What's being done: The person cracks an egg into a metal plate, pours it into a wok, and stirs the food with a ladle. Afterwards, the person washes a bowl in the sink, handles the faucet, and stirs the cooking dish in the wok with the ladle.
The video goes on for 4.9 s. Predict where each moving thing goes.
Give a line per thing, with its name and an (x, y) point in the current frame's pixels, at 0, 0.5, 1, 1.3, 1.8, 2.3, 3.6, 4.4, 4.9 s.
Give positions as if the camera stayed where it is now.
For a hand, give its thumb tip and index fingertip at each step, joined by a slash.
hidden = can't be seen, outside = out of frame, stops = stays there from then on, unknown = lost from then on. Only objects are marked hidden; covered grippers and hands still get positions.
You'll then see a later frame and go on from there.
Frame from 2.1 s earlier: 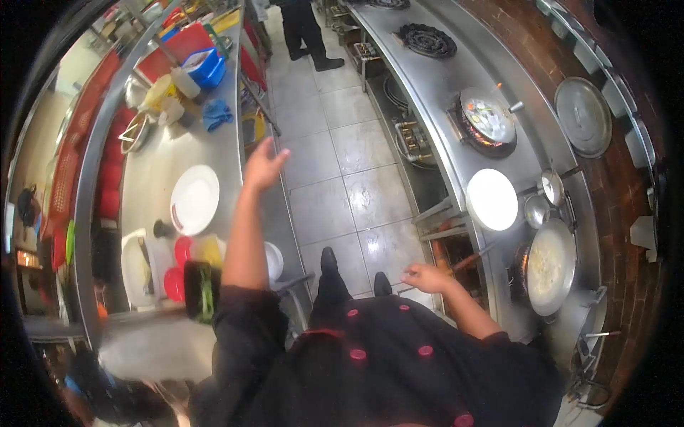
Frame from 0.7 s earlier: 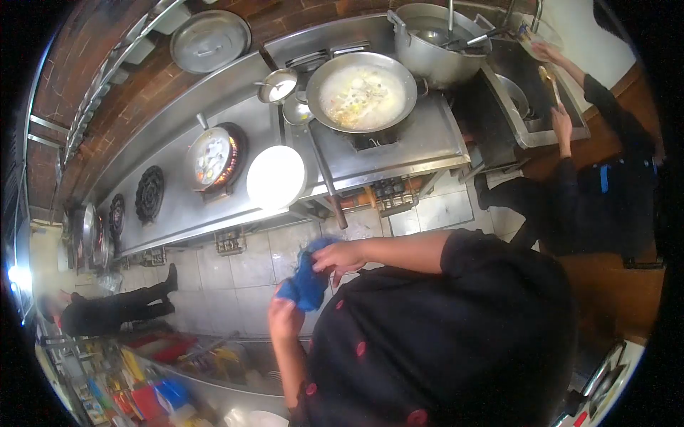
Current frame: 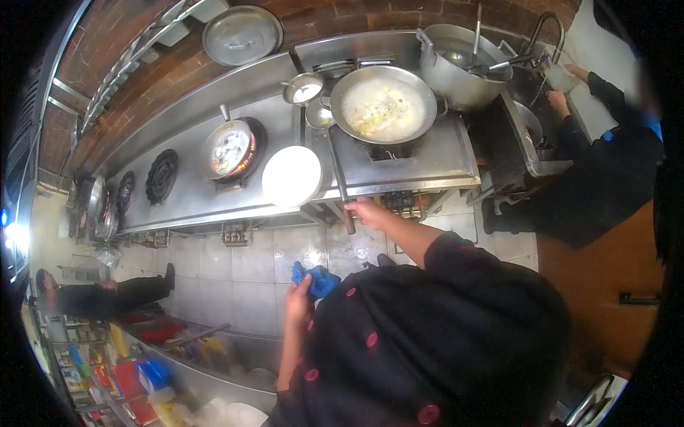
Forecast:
blue cloth: (317, 281) (288, 251) (291, 228) (309, 261) (342, 315) (333, 303) (348, 265) (341, 278) (340, 274)
long metal ladle with wooden handle: (335, 158) (357, 181) (419, 206) (439, 135) (438, 112) (424, 123) (547, 147) (545, 165) (460, 139)
left hand: (309, 275)/(310, 270) (283, 234)/(291, 232) (287, 209)/(298, 212) (298, 243)/(305, 248) (328, 303)/(337, 311) (319, 290)/(326, 295) (340, 255)/(343, 262) (343, 278)/(341, 278) (338, 266)/(335, 270)
right hand: (346, 204)/(346, 206) (386, 227)/(382, 226) (455, 283)/(451, 279) (459, 201)/(461, 182) (469, 156)/(467, 138) (456, 164)/(452, 151) (553, 177)/(552, 176) (546, 219)/(545, 208) (485, 207)/(484, 187)

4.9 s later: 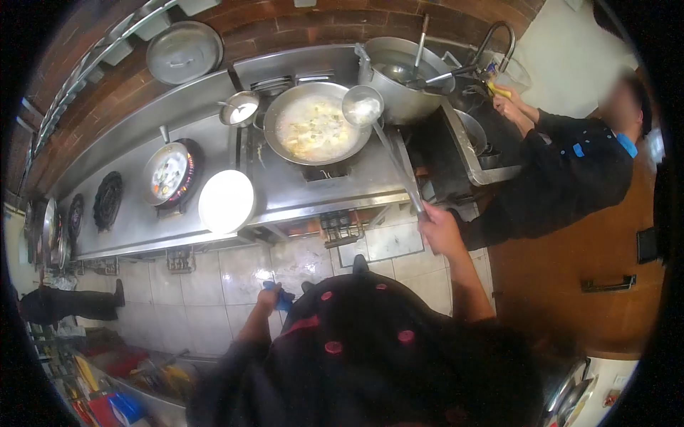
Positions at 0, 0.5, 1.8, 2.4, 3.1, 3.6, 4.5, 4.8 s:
blue cloth: (281, 298) (276, 337) (274, 326) (274, 326) (273, 298) (276, 299) (279, 302) (277, 324)
long metal ladle with wooden handle: (393, 157) (369, 149) (365, 151) (349, 163) (463, 182) (492, 160) (391, 189) (368, 134)
left hand: (281, 288)/(278, 293) (275, 326)/(280, 331) (275, 317)/(276, 321) (277, 318)/(276, 323) (281, 287)/(282, 294) (310, 251)/(308, 258) (282, 292)/(284, 297) (278, 312)/(279, 316)
right hand: (421, 225)/(419, 204) (395, 198)/(395, 180) (389, 197)/(388, 179) (384, 204)/(379, 189) (494, 236)/(484, 225) (479, 190)/(480, 187) (416, 246)/(410, 225) (394, 188)/(391, 166)

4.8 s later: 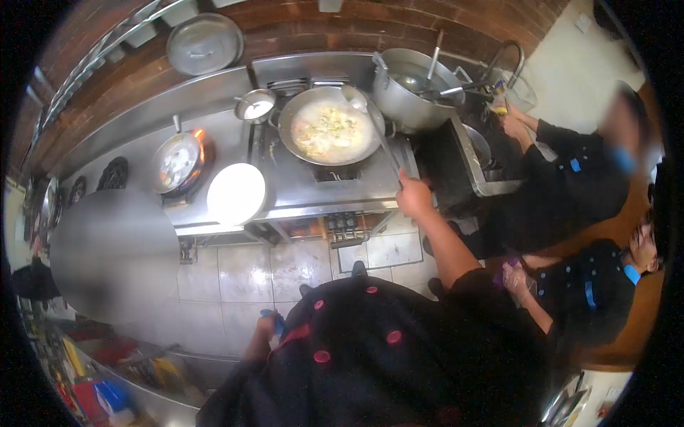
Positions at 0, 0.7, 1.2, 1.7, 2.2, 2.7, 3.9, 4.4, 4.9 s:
blue cloth: (276, 321) (277, 333) (283, 330) (281, 329) (279, 312) (297, 217) (281, 174) (294, 192) (294, 192)
long metal ladle with wooden handle: (383, 139) (374, 156) (383, 131) (369, 169) (381, 146) (363, 170) (391, 137) (368, 159) (373, 133)
left hand: (278, 310)/(279, 314) (276, 323)/(280, 328) (285, 320)/(286, 326) (290, 326)/(291, 328) (270, 297)/(277, 303) (291, 211)/(292, 207) (296, 181)/(284, 173) (308, 218)/(298, 208) (311, 302)/(301, 298)
right hand: (404, 192)/(402, 171) (397, 203)/(396, 183) (408, 183)/(408, 161) (401, 190)/(395, 186) (426, 201)/(418, 173) (407, 212)/(399, 193) (422, 189)/(420, 168) (400, 186)/(392, 176) (410, 187)/(407, 166)

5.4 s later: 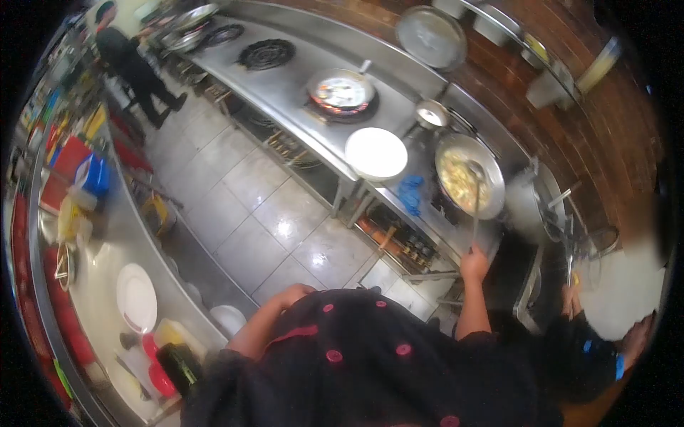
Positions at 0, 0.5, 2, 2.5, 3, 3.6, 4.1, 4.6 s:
squeeze bottle of amber liquid: (83, 199) (83, 199) (185, 110) (431, 118) (444, 109) (437, 129) (224, 79) (88, 185)
left hand: (319, 297)/(320, 296) (280, 281)/(284, 287) (187, 130)/(180, 105) (429, 130)/(442, 123) (444, 122)/(450, 117) (441, 139)/(442, 119) (241, 91)/(233, 76) (95, 183)/(85, 195)
right hand: (470, 252)/(477, 241) (333, 254)/(337, 244) (330, 253)/(333, 258) (380, 292)/(377, 302) (380, 298)/(379, 297) (379, 298)/(375, 300) (349, 232)/(347, 235) (297, 208)/(296, 212)

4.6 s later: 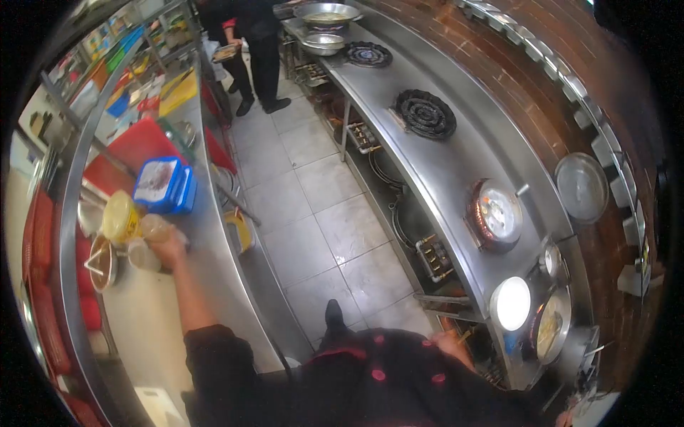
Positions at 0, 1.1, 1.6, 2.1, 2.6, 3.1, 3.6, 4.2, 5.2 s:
long metal ladle with wooden handle: hidden (553, 361) (546, 368) (561, 364) (545, 362) (554, 371) (555, 367) (556, 373) (546, 381)
left hand: (172, 227)/(152, 234) (338, 318)/(329, 303) (390, 322)/(383, 302) (374, 330)/(366, 317) (391, 378)/(385, 373) (401, 382)/(398, 377) (386, 381)/(385, 375) (390, 385)/(391, 381) (398, 388)/(396, 383)
right hand: (432, 339)/(428, 339) (536, 393)/(541, 389) (538, 388)/(537, 388) (542, 391)/(550, 385) (539, 387)/(540, 382) (542, 404)/(543, 396) (537, 398)/(544, 391) (544, 402)/(545, 395) (545, 400)/(544, 401)

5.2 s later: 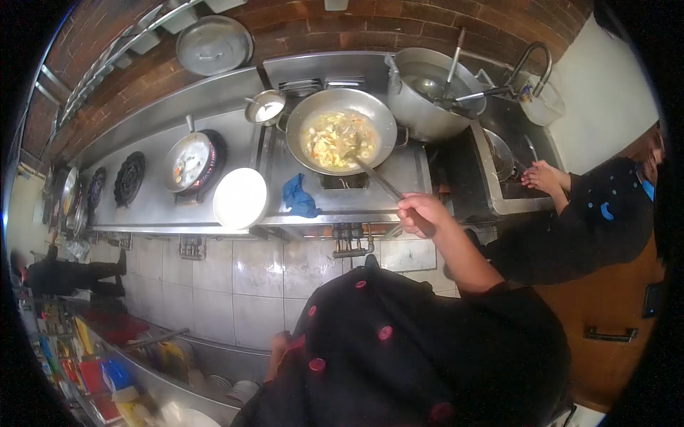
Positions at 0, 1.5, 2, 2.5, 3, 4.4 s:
long metal ladle with wooden handle: (382, 183) (386, 152) (384, 137) (378, 187) (380, 144) (396, 163)
right hand: (400, 204)/(402, 207) (408, 206)/(404, 190) (407, 195)/(410, 170) (396, 210)/(397, 211) (417, 214)/(415, 184) (439, 204)/(436, 188)

